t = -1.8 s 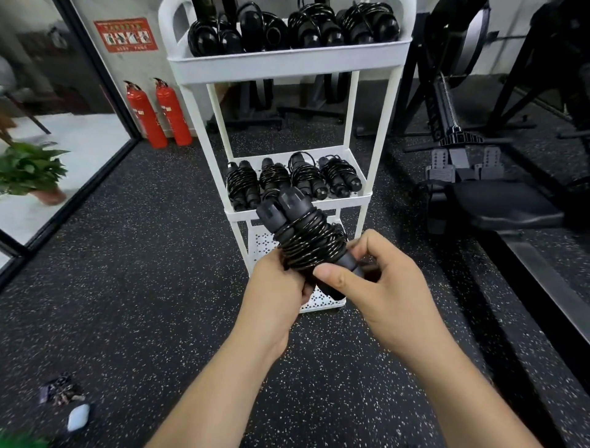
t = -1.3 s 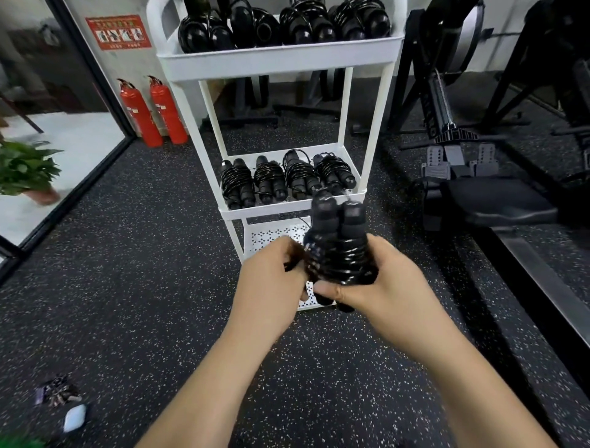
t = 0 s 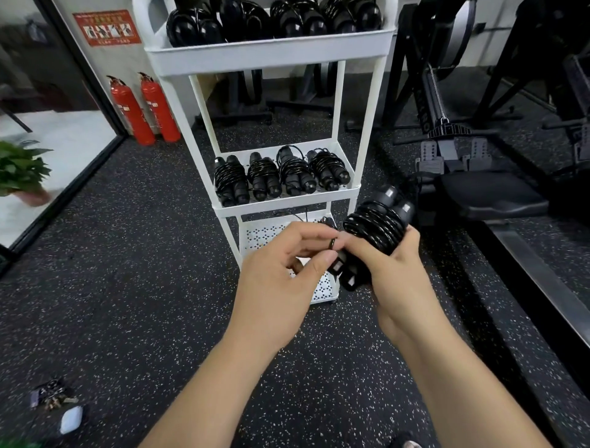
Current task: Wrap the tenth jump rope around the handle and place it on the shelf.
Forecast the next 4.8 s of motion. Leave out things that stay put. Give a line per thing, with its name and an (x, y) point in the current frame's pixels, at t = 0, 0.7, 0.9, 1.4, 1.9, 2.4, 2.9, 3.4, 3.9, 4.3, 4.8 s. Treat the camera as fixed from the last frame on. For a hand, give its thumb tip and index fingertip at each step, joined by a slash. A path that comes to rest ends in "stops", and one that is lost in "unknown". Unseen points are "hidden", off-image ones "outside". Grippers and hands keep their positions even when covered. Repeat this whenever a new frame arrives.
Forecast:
black jump rope with cord wound around its handles: (372, 235) (382, 235) (366, 237) (353, 242) (349, 242) (341, 250) (368, 242) (386, 237) (389, 232) (373, 235) (353, 248)
left hand: (331, 255)/(341, 236) (348, 262)/(353, 245) (338, 251)/(333, 225) (320, 241)/(323, 226) (306, 242)/(324, 226) (306, 235)/(325, 230) (320, 234)/(333, 220) (332, 248)/(330, 278) (353, 271)/(350, 277) (345, 270)/(342, 263) (329, 250)/(326, 231)
right hand: (337, 237)/(376, 223) (350, 226)/(377, 230) (336, 232)/(363, 231) (327, 242)/(354, 233) (318, 251)/(352, 236) (356, 213)/(339, 222) (383, 209)/(376, 224) (406, 205)/(392, 224) (400, 206)/(402, 225) (362, 226)/(383, 234) (344, 232)/(362, 238)

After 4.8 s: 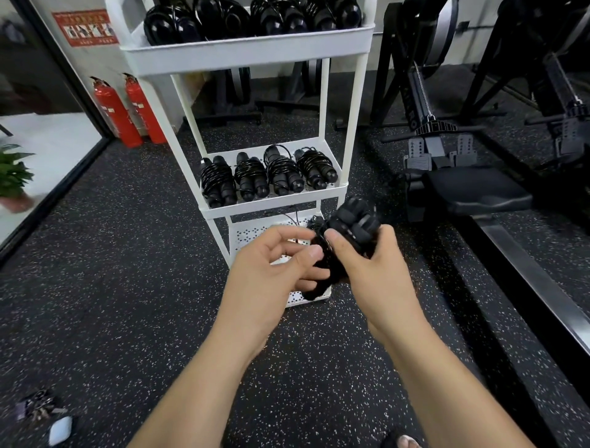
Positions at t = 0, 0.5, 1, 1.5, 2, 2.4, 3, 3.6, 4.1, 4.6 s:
black jump rope with cord wound around its handles: (339, 246) (325, 260) (314, 269) (344, 242) (332, 248) (341, 242) (334, 254) (349, 231) (338, 234) (311, 249)
left hand: (315, 249)/(311, 230) (300, 241)/(300, 240) (294, 231)/(304, 248) (297, 241)/(305, 258) (307, 247)/(308, 239) (296, 237)/(294, 226) (306, 265)/(309, 266) (338, 288)/(330, 288) (306, 262)/(324, 270) (269, 231)/(294, 235)
right hand: (330, 231)/(348, 236) (335, 230)/(325, 239) (315, 242)/(316, 250) (357, 217)/(348, 226) (340, 227)/(335, 232) (354, 220)/(346, 220) (340, 233)/(332, 228) (360, 221)/(366, 224) (346, 229)/(359, 222) (307, 290)/(318, 258)

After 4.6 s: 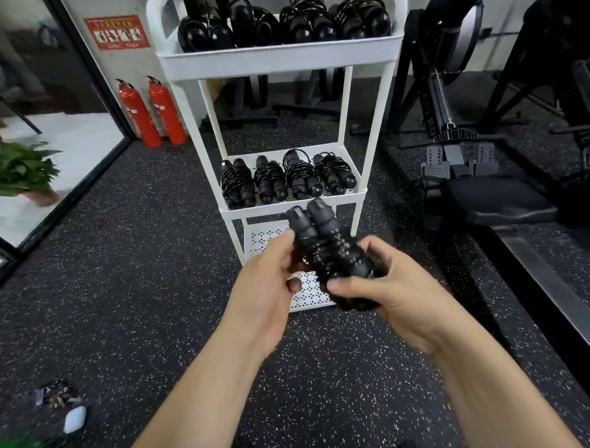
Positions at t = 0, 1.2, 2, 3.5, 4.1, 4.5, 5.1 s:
black jump rope with cord wound around its handles: (332, 254) (325, 292) (322, 273) (326, 263) (340, 266) (332, 278) (333, 263)
left hand: (291, 235)/(316, 240) (298, 239)/(308, 264) (288, 251)/(295, 253) (291, 246)/(300, 243) (315, 256)/(314, 246) (292, 251)/(300, 248) (289, 250)/(287, 243)
right hand: (328, 296)/(338, 263) (337, 316)/(316, 273) (335, 297)/(321, 256) (329, 281)/(324, 253) (343, 284)/(337, 254) (338, 297)/(328, 270) (343, 285)/(328, 255)

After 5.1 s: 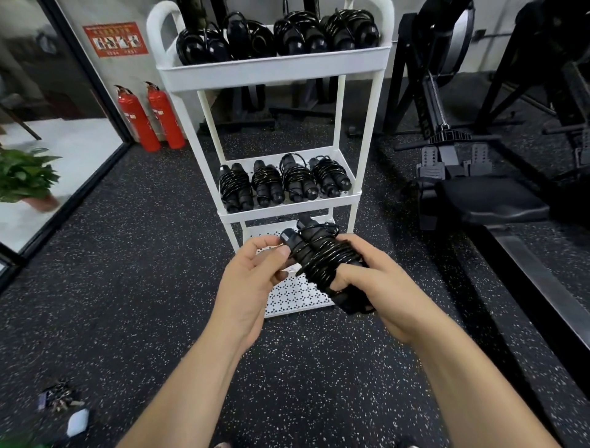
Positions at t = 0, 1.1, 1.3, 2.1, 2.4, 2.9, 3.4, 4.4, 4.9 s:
black jump rope with cord wound around its handles: (327, 264) (327, 272) (321, 276) (310, 279) (311, 252) (308, 249) (304, 259) (308, 253) (308, 239)
left hand: (286, 252)/(284, 245) (303, 304)/(310, 290) (295, 300)/(305, 295) (298, 256)/(299, 242) (271, 243)/(284, 235) (277, 260)/(279, 249) (289, 289)/(298, 279) (301, 283)/(306, 245) (321, 255)/(308, 242)
right hand: (337, 284)/(323, 256) (335, 289)/(328, 253) (330, 291)/(317, 256) (316, 295)/(325, 269) (310, 265)/(319, 243) (316, 247)/(318, 240) (313, 251)/(315, 244) (297, 241)/(313, 240) (307, 220)/(313, 218)

